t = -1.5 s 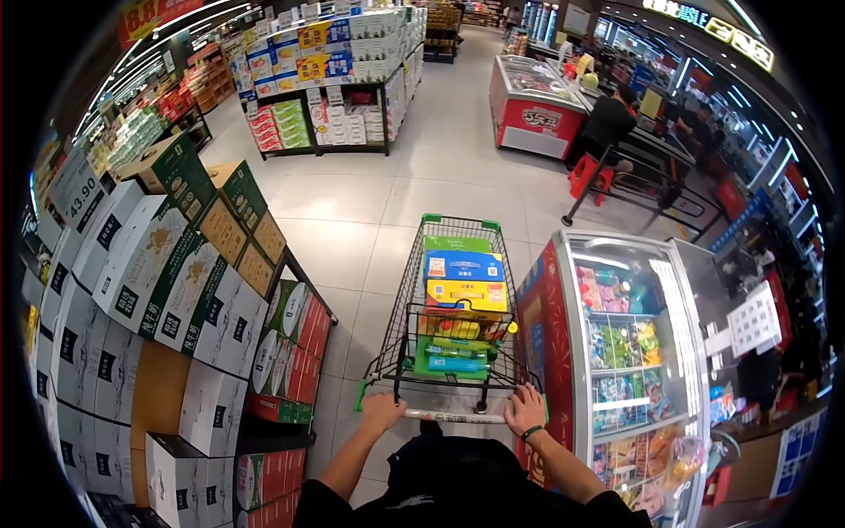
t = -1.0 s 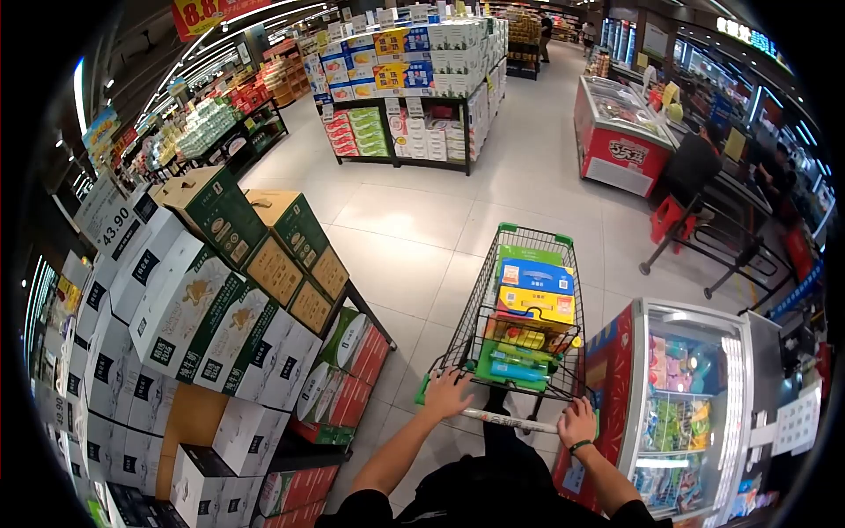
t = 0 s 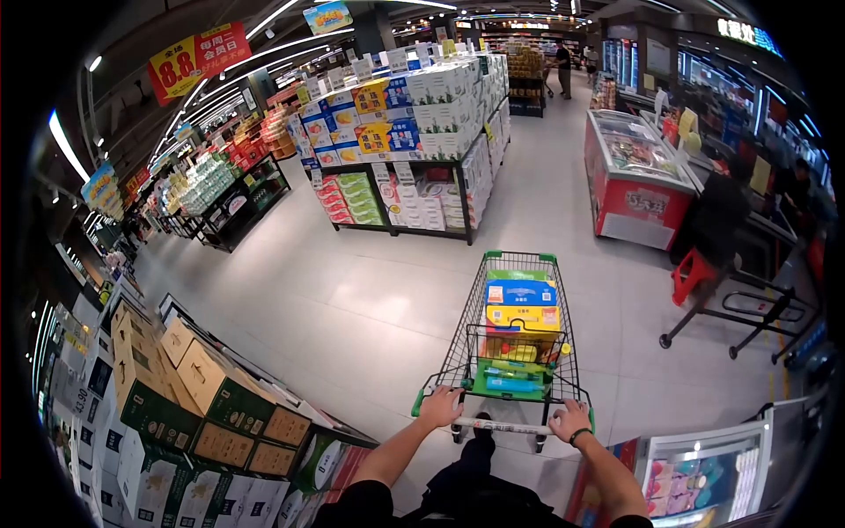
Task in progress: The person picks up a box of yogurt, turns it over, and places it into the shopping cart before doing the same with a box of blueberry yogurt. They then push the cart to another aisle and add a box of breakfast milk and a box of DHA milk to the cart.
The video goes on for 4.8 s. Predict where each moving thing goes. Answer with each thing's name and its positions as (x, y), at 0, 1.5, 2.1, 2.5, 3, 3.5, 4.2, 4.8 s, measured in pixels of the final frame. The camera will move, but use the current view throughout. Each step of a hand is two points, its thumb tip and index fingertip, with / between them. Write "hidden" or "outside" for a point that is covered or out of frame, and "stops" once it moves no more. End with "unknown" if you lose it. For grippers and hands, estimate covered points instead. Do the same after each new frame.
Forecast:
green-trimmed wire shopping cart: (515, 341) (517, 192) (517, 166) (515, 153) (517, 141) (521, 130) stops
left hand: (462, 406)/(461, 390) (487, 226)/(485, 221) (492, 192)/(490, 189) (493, 176)/(492, 173) (498, 159)/(497, 157) (504, 145)/(503, 144) (502, 136)/(500, 135) (498, 136)/(494, 135)
right hand: (551, 422)/(555, 419) (548, 232)/(552, 236) (544, 194)/(548, 199) (541, 178)/(545, 182) (542, 162)/(545, 166) (544, 149)/(546, 152) (537, 139)/(540, 142) (534, 139)/(537, 141)

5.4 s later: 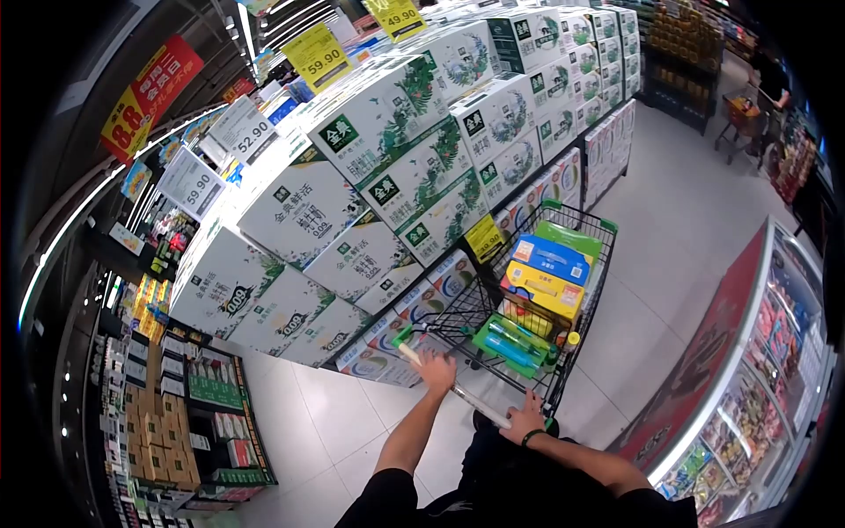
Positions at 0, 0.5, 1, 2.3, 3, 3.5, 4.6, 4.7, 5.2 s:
green-trimmed wire shopping cart: (531, 306) (541, 309) (550, 311) (568, 332) (572, 335) (573, 333) (606, 325) (611, 327) (618, 324)
left hand: (452, 358)/(443, 354) (464, 366)/(457, 365) (488, 379)/(476, 373) (525, 412)/(517, 391) (526, 414)/(519, 394) (526, 412)/(521, 393) (544, 397)/(543, 379) (547, 396)/(546, 376) (560, 401)/(557, 378)
right hand: (501, 433)/(508, 420) (522, 436)/(527, 419) (546, 441)/(550, 421) (620, 449)/(617, 429) (624, 448)/(620, 429) (622, 447)/(621, 431) (630, 449)/(631, 432) (633, 447)/(634, 429) (644, 444)/(646, 425)

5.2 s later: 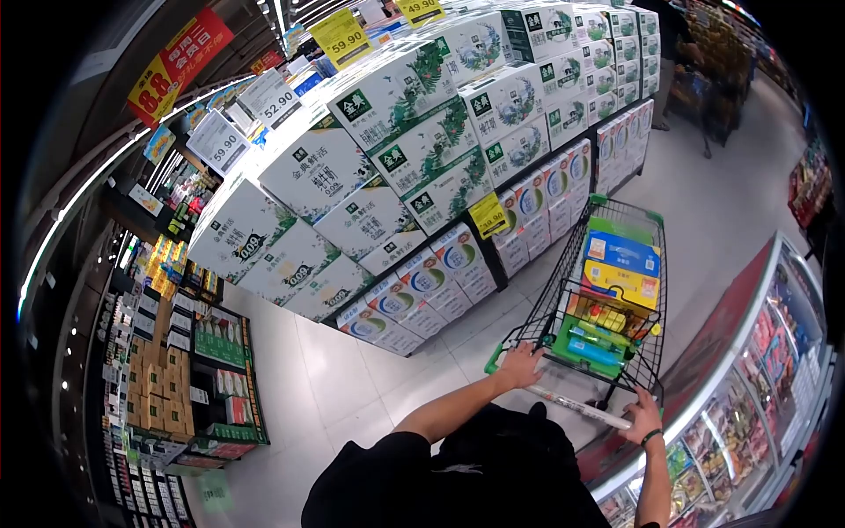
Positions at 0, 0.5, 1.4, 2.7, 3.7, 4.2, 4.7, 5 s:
green-trimmed wire shopping cart: (605, 304) (583, 321) (487, 394) (393, 428) (359, 446) (338, 443) (321, 436) (305, 422)
left hand: (540, 374)/(541, 351) (514, 403)/(517, 380) (438, 468)/(437, 451) (399, 507)/(387, 497) (378, 518)/(372, 515) (360, 515)/(358, 515) (337, 504)/(336, 506) (313, 490)/(312, 491)
right hand: (622, 432)/(626, 413) (605, 455)/(612, 438) (532, 510)/(534, 491) (493, 493)/(480, 484) (464, 488)/(450, 481) (444, 483)/(431, 474) (420, 476)/(410, 467) (394, 467)/(387, 457)

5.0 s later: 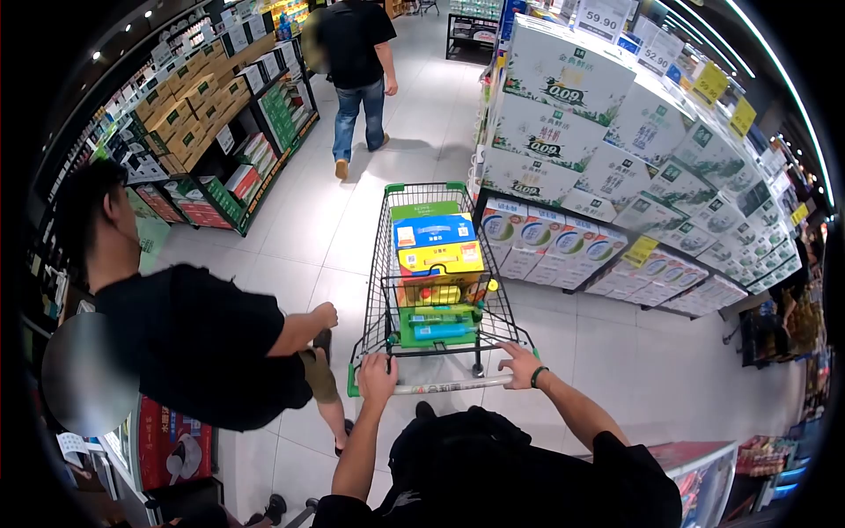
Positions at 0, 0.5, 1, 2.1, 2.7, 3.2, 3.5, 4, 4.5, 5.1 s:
green-trimmed wire shopping cart: (438, 280) (426, 246) (425, 211) (415, 137) (411, 115) (418, 97) (423, 89) (425, 76) (431, 67) (442, 61)
left hand: (392, 360)/(387, 360) (373, 312)/(369, 314) (365, 266)/(361, 269) (361, 166)/(359, 168) (364, 136)/(361, 140) (375, 116)/(372, 118) (381, 106)/(379, 108) (388, 89)/(386, 91) (396, 78)/(395, 80) (405, 69)/(404, 69)
right hand: (507, 384)/(502, 371) (490, 352)/(486, 338) (472, 315)/(468, 301) (435, 206)/(436, 199) (427, 168)/(430, 164) (432, 139)/(434, 136) (435, 125)/(437, 122) (433, 107)/(435, 105) (437, 94)/(438, 93) (442, 82)/(444, 82)

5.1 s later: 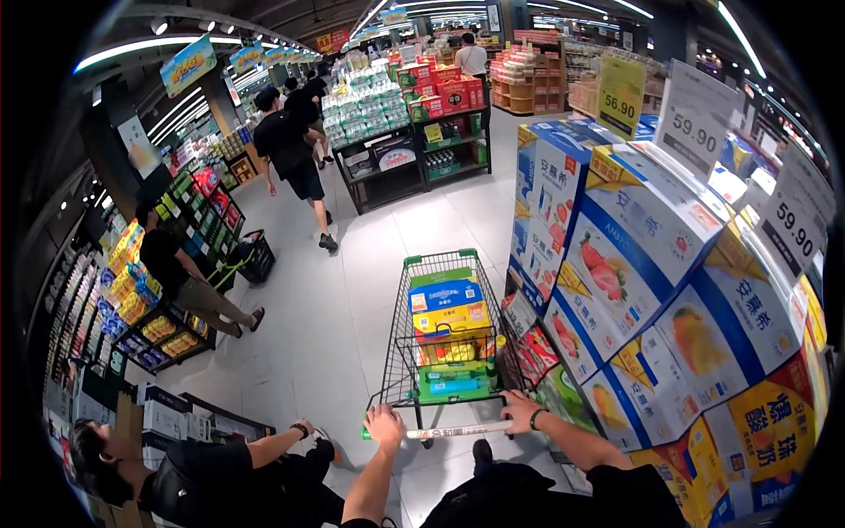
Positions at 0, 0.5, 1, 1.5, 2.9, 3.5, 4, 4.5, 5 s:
green-trimmed wire shopping cart: (449, 337) (438, 287) (432, 251) (446, 228) (513, 189) (538, 187) (562, 192) (578, 196) (587, 218)
left hand: (393, 412)/(389, 410) (377, 345)/(375, 346) (380, 291)/(377, 292) (392, 255)/(390, 257) (466, 191)/(463, 192) (499, 190)/(498, 188) (524, 194)/(528, 194) (538, 191)/(544, 200) (551, 169)/(556, 177)
right hand: (509, 432)/(506, 419) (477, 379)/(476, 366) (456, 335)/(459, 326) (456, 298)/(460, 291) (495, 227)/(500, 224) (522, 222)/(528, 219) (555, 229)/(561, 226) (562, 220)/(566, 218) (566, 225)/(573, 231)

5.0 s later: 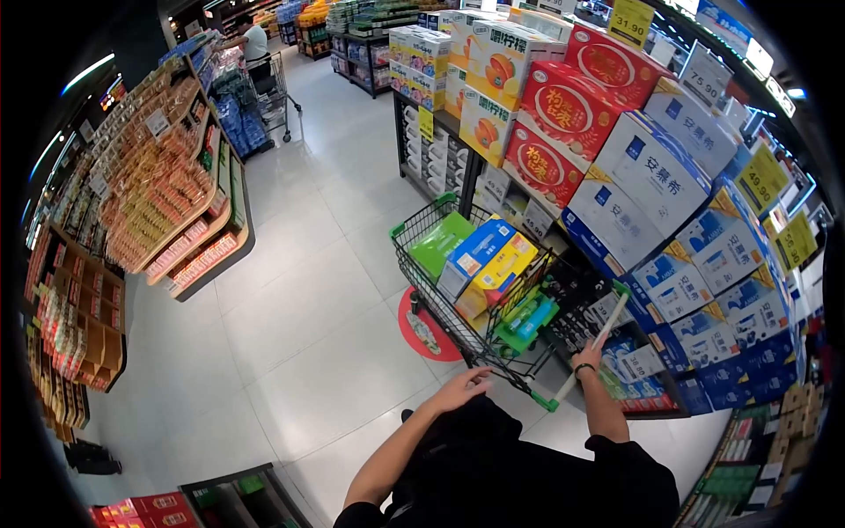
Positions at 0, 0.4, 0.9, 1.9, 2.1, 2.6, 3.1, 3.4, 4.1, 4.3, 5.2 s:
green-trimmed wire shopping cart: (495, 288) (488, 277) (489, 269) (487, 235) (482, 241) (493, 244) (495, 251) (495, 243) (495, 239) (495, 239) (485, 206)
blue and white yogurt box: (654, 165) (654, 165) (654, 165) (654, 165) (654, 165) (654, 165) (645, 155) (636, 159) (648, 163) (644, 151) (604, 85)
red goji and date milk box: (570, 110) (570, 110) (570, 110) (570, 110) (570, 110) (570, 110) (570, 110) (570, 110) (570, 110) (570, 110) (546, 94)
left hand: (491, 386)/(493, 370) (434, 332)/(438, 326) (422, 226)/(426, 228) (418, 210)/(422, 207) (398, 215)/(409, 209) (401, 219)/(404, 213) (408, 230)/(411, 228) (416, 221)/(419, 218) (417, 213)/(419, 211) (420, 211)/(421, 209) (424, 183)/(428, 191)
right hand: (580, 352)/(589, 340) (575, 346)/(579, 346) (572, 347)/(575, 347) (560, 173)/(570, 173) (576, 127)/(585, 121) (656, 165)/(669, 138) (654, 161)/(670, 146) (648, 163)/(664, 145) (662, 164)/(674, 145) (650, 141)/(664, 121) (550, 91)/(563, 78)

